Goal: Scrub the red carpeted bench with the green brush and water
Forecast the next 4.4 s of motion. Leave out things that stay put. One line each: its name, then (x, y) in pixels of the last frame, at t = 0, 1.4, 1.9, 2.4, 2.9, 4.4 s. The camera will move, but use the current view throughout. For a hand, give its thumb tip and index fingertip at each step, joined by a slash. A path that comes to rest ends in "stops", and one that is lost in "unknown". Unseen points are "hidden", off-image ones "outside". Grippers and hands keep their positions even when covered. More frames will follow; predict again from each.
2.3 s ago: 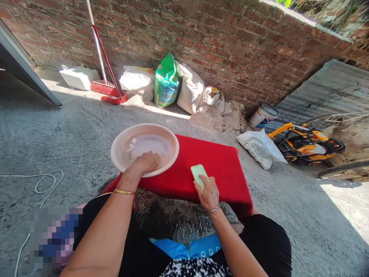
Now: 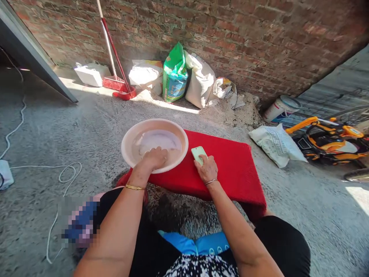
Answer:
light green scrub brush: (199, 155) (245, 160) (194, 152) (225, 160) (215, 144) (210, 145)
right hand: (197, 161)/(201, 156) (237, 161)/(243, 161) (188, 156)/(194, 154) (220, 164)/(225, 161) (210, 149)/(215, 145) (207, 151)/(210, 147)

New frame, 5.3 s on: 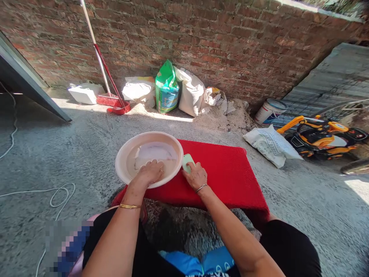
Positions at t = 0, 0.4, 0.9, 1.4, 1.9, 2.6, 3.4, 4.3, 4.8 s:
light green scrub brush: (188, 163) (208, 168) (204, 172) (195, 175) (235, 180) (213, 160) (190, 145) hidden hidden
right hand: (184, 170)/(189, 165) (203, 173)/(208, 169) (198, 177)/(203, 173) (192, 184)/(197, 177) (229, 183)/(235, 181) (211, 166)/(214, 161) (187, 149)/(191, 146) unknown

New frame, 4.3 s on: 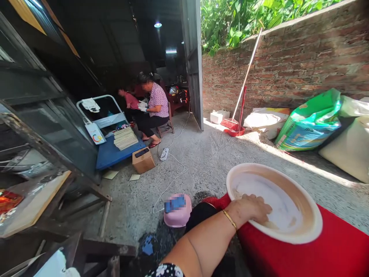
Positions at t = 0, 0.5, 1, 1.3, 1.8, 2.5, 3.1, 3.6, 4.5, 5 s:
light green scrub brush: hidden hidden outside hidden outside outside outside (273, 256) (293, 272) outside
left hand: (269, 221)/(268, 215) (271, 223)/(272, 216) (267, 216)/(266, 212) (266, 212)/(264, 209) (265, 209)/(263, 207) (266, 210)/(264, 207) (268, 212)/(267, 210) stops

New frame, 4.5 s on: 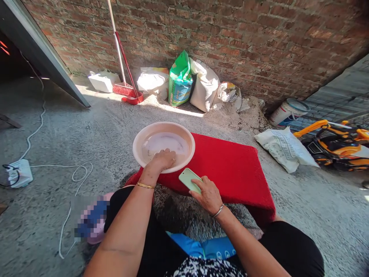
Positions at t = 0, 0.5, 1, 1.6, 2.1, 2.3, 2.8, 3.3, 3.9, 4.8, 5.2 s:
light green scrub brush: (191, 181) (197, 188) (253, 206) (184, 179) (242, 186) (254, 187) (211, 170) (232, 174) (220, 163) (230, 163) (234, 161)
right hand: (193, 192)/(193, 182) (197, 198)/(199, 187) (246, 210)/(251, 203) (182, 190)/(186, 180) (239, 193)/(241, 185) (246, 189)/(250, 184) (209, 177)/(211, 169) (229, 178)/(233, 173) (215, 167)/(220, 163) (227, 168)/(232, 164) (231, 164)/(235, 162)

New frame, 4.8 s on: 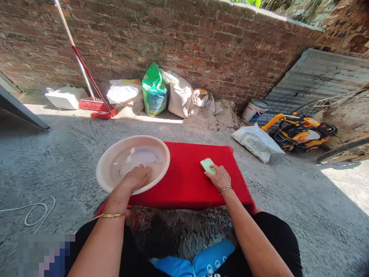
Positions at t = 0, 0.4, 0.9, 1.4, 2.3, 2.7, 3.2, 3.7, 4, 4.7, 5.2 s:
light green scrub brush: (209, 167) (212, 165) (225, 166) (175, 149) (216, 156) (177, 170) (177, 179) (169, 184) (180, 184) (164, 198) (202, 199)
right hand: (206, 173)/(211, 168) (209, 169)/(213, 165) (219, 169)/(225, 166) (174, 154)/(177, 150) (212, 160)/(216, 159) (173, 178)/(177, 171) (176, 181)/(178, 178) (171, 184)/(171, 184) (180, 184)/(180, 184) (169, 198)/(168, 199) (203, 203)/(203, 204)

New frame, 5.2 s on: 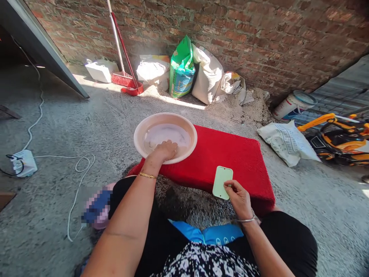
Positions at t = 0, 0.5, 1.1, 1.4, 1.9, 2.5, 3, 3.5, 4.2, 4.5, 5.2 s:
light green scrub brush: (223, 182) (189, 182) (212, 187) (212, 185) (208, 181) (224, 182) (215, 178) (210, 171) (199, 162) (240, 168) (234, 161)
right hand: (224, 185)/(222, 186) (198, 189)/(192, 189) (216, 190)/(214, 192) (215, 187)/(216, 189) (212, 184)/(211, 185) (226, 185)/(227, 184) (217, 180)/(219, 179) (212, 168)/(212, 166) (197, 170)/(196, 161) (236, 174)/(237, 167) (229, 166)/(231, 161)

